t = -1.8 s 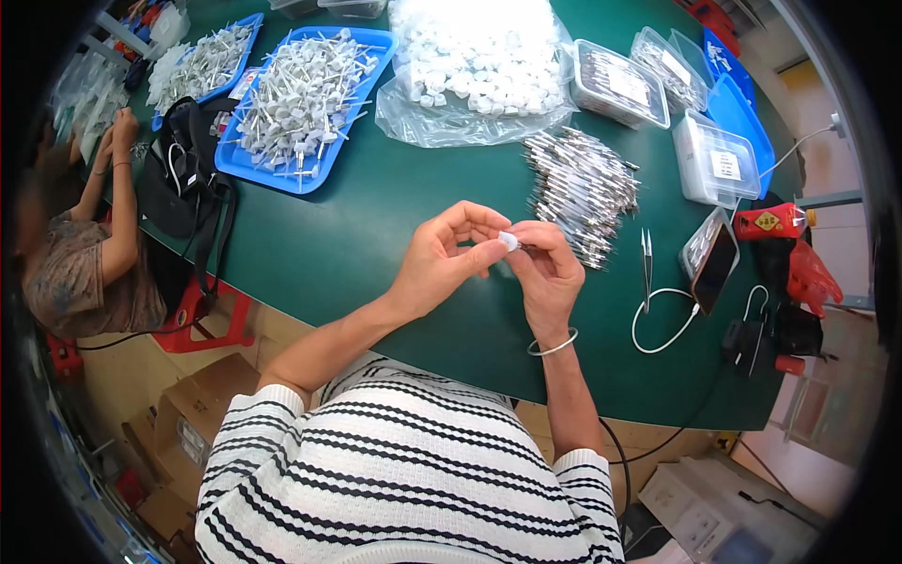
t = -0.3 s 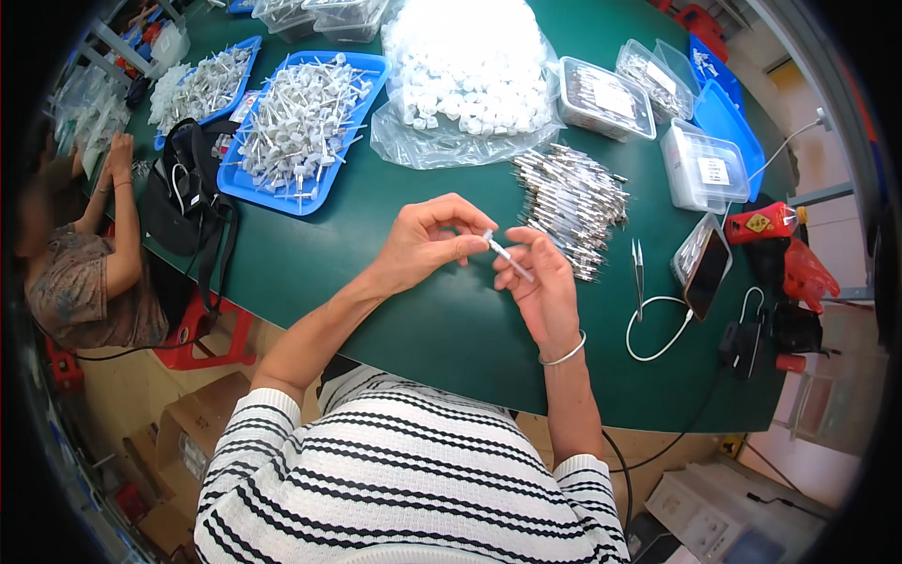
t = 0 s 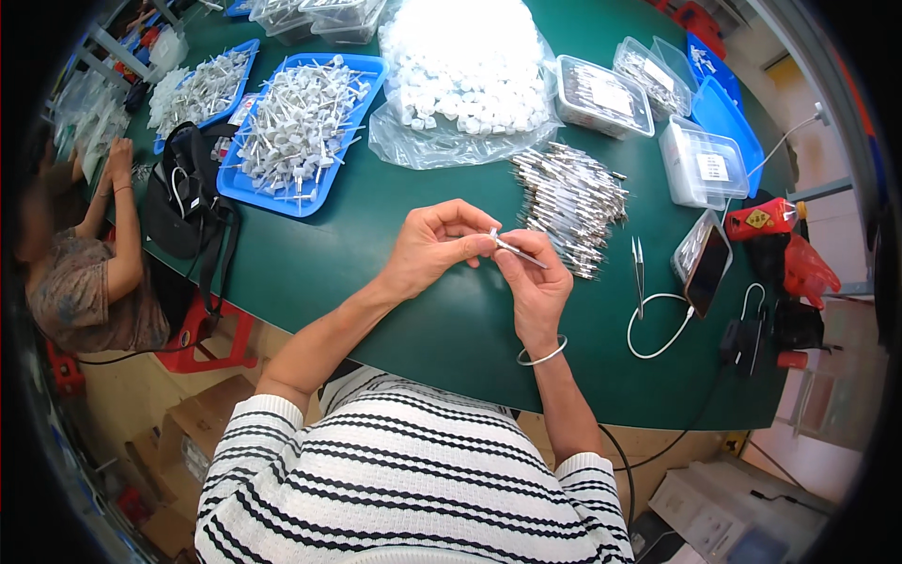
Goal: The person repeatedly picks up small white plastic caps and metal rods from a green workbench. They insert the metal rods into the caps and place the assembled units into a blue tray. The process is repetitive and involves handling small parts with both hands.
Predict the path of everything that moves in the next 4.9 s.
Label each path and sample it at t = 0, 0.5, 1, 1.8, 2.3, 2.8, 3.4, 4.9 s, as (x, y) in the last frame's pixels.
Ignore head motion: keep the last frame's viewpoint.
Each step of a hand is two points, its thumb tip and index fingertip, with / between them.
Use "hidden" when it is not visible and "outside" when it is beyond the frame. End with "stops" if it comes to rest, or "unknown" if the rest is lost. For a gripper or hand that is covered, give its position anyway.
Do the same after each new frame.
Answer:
small white plastic cap: (493, 234) (495, 238) (471, 218) (470, 243) (487, 240) (488, 243) stops
left hand: (488, 239)/(494, 227) (488, 237)/(495, 231) (465, 212)/(473, 204) (473, 227)/(480, 233) (477, 229)/(493, 230) (479, 228)/(494, 236) stops
right hand: (500, 255)/(506, 237) (506, 254)/(509, 244) (517, 252)/(518, 240) (506, 262)/(513, 251) (520, 251)/(519, 248) stops

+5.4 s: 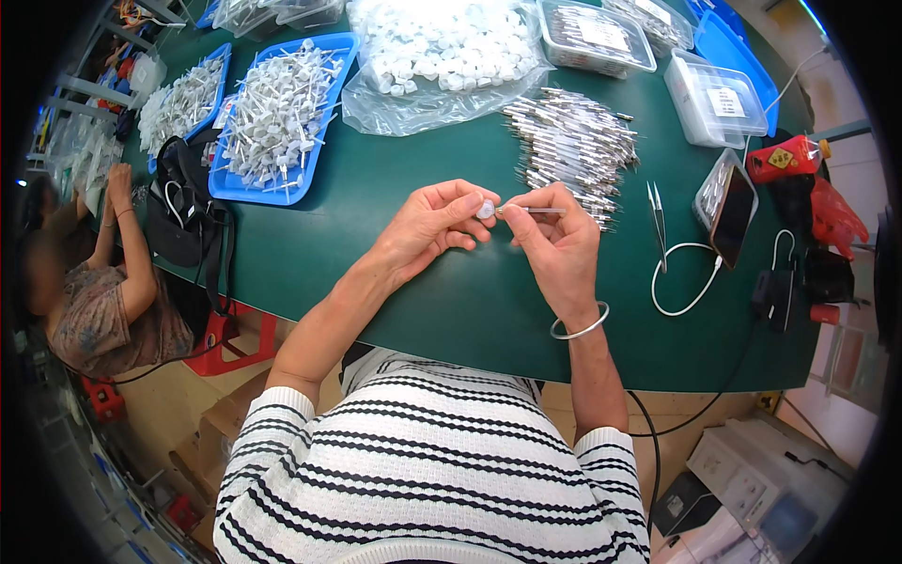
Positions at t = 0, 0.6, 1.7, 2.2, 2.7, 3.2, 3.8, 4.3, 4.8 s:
thin metal rod: (534, 210) (533, 212) (528, 218) (527, 215) (524, 215) (529, 211) (531, 208) (507, 187) (501, 162)
metal tweezers: (658, 223) (658, 223) (658, 223) (658, 223) (658, 223) (658, 223) (658, 223) (666, 213) (673, 204)
left hand: (477, 193)/(494, 202) (479, 195)/(493, 204) (478, 195)/(493, 203) (476, 195)/(491, 200) (477, 199)/(489, 200) (479, 198)/(491, 200) (479, 199)/(491, 203) (468, 191)/(481, 193) (466, 186)/(476, 184)
right hand: (512, 207)/(515, 210) (511, 215)/(519, 216) (504, 217)/(519, 219) (504, 214)/(519, 216) (502, 216)/(515, 215) (506, 212)/(515, 212) (506, 208)/(514, 210) (606, 203)/(624, 180) (670, 202)/(675, 206)

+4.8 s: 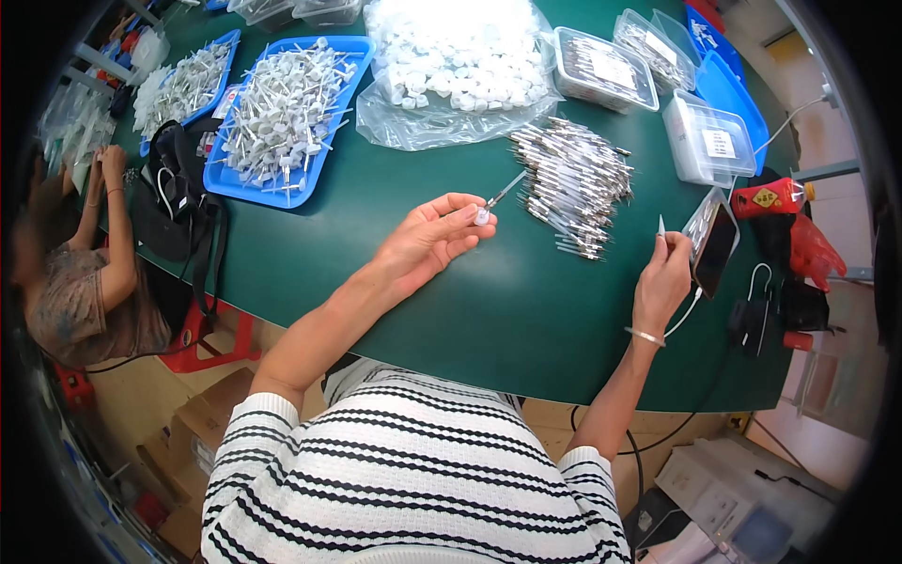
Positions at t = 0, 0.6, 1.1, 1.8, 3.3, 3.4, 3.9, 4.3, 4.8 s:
thin metal rod: (507, 188) (511, 194) (511, 206) (512, 207) (513, 208) (513, 206) (516, 214) stops
metal tweezers: (661, 237) (511, 236) (514, 238) (513, 237) hidden (513, 238) stops
right hand: (659, 235)/(663, 239) (510, 243)/(514, 233) stops

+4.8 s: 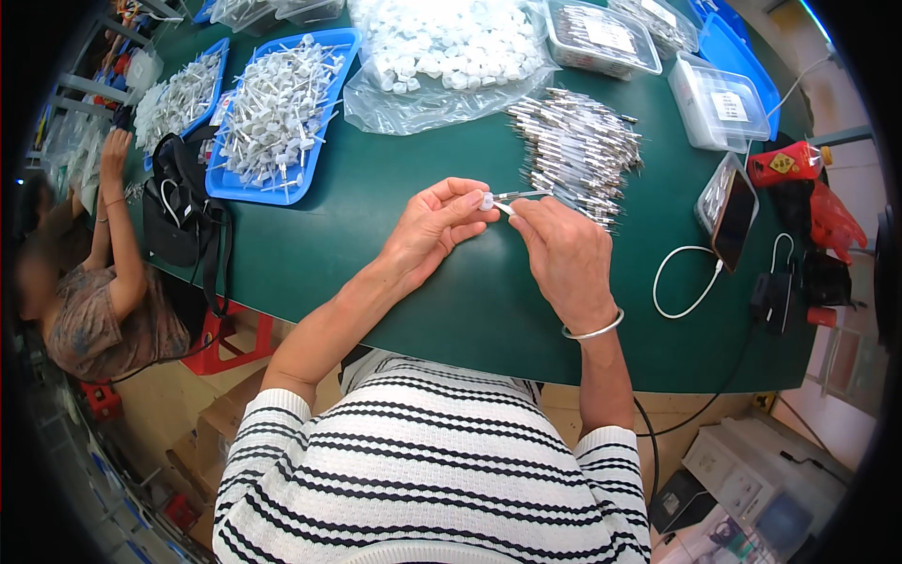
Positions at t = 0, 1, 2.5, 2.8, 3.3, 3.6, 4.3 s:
thin metal rod: (521, 195) (513, 189) hidden (510, 175) (523, 203) (512, 214) (512, 214)
metal tweezers: (512, 213) (506, 207) (501, 204) (501, 206) (661, 208) (663, 234) (663, 234)
right hand: (520, 219)/(524, 213) (528, 229)/(527, 222) (524, 222)/(522, 219) (524, 221)/(525, 215) (650, 200)/(660, 183) (522, 222)/(522, 220) (516, 217)/(519, 235)

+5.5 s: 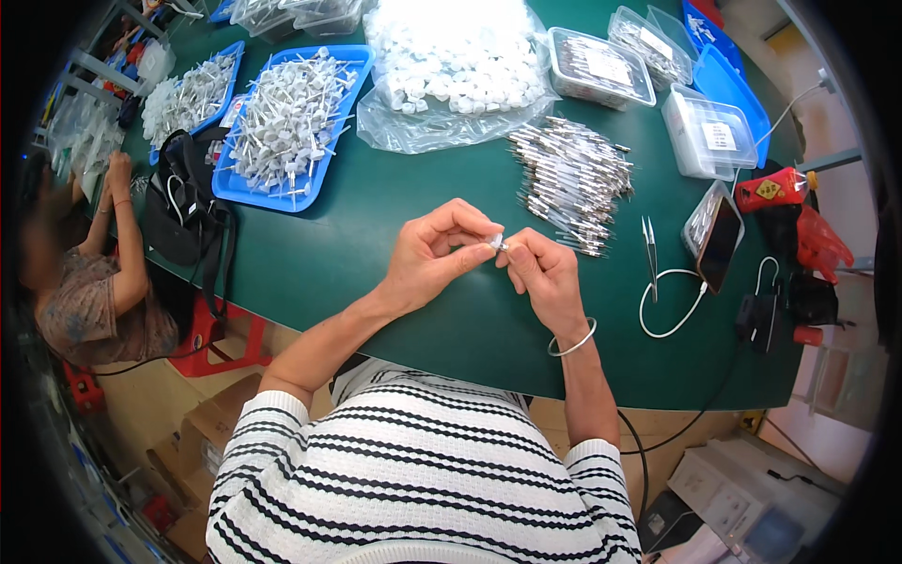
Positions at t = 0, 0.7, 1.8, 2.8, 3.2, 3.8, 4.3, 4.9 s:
left hand: (486, 250)/(494, 231) (478, 252)/(482, 225) (477, 238)/(475, 233) (474, 233)/(475, 234) (474, 233)/(476, 234) (466, 230)/(471, 233) (477, 232)/(478, 244) (261, 116)/(258, 105)
right hand: (511, 244)/(503, 263) (503, 247)/(503, 236) (494, 254)/(498, 246) (491, 256)/(495, 245) (492, 255)/(496, 246) (493, 255)/(499, 246) (489, 257)/(492, 249) (552, 215)/(554, 211)

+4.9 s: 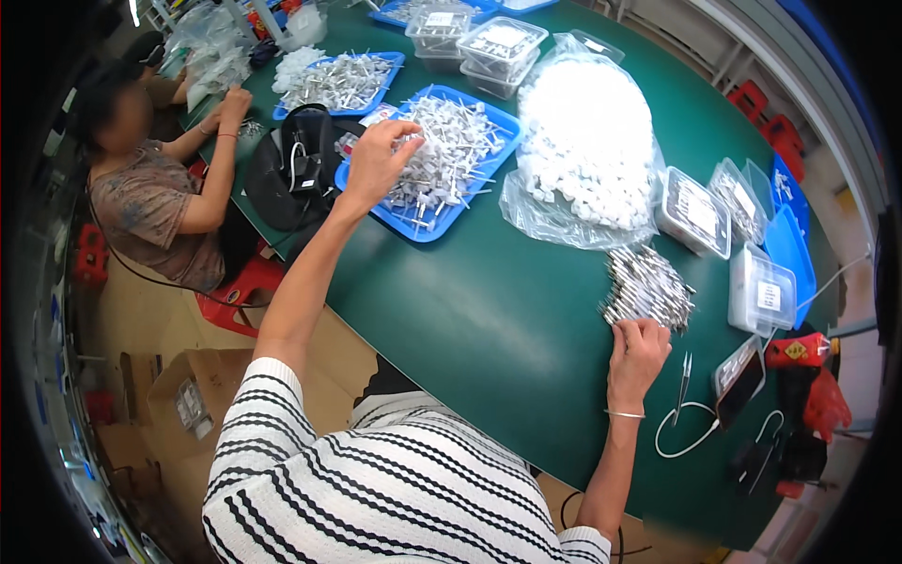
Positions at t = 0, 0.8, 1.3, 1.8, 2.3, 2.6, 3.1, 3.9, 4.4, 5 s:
thin metal rod: hidden hidden (644, 332) (629, 333) (623, 326) (624, 332) (623, 337) (616, 337) stops
left hand: (418, 140)/(419, 129) (464, 128)/(449, 103) (532, 186)/(543, 172) (561, 212)/(561, 206) (576, 307)/(587, 305) (575, 309)/(584, 308) (577, 312)/(588, 310) (577, 312)/(586, 314) stops
right hand: (620, 330)/(624, 327) (610, 329)/(615, 327) (641, 339)/(641, 322) (642, 330)/(635, 328) (625, 325)/(620, 319) (617, 328)/(619, 324) (608, 331)/(616, 330) (602, 327)/(610, 331) stops

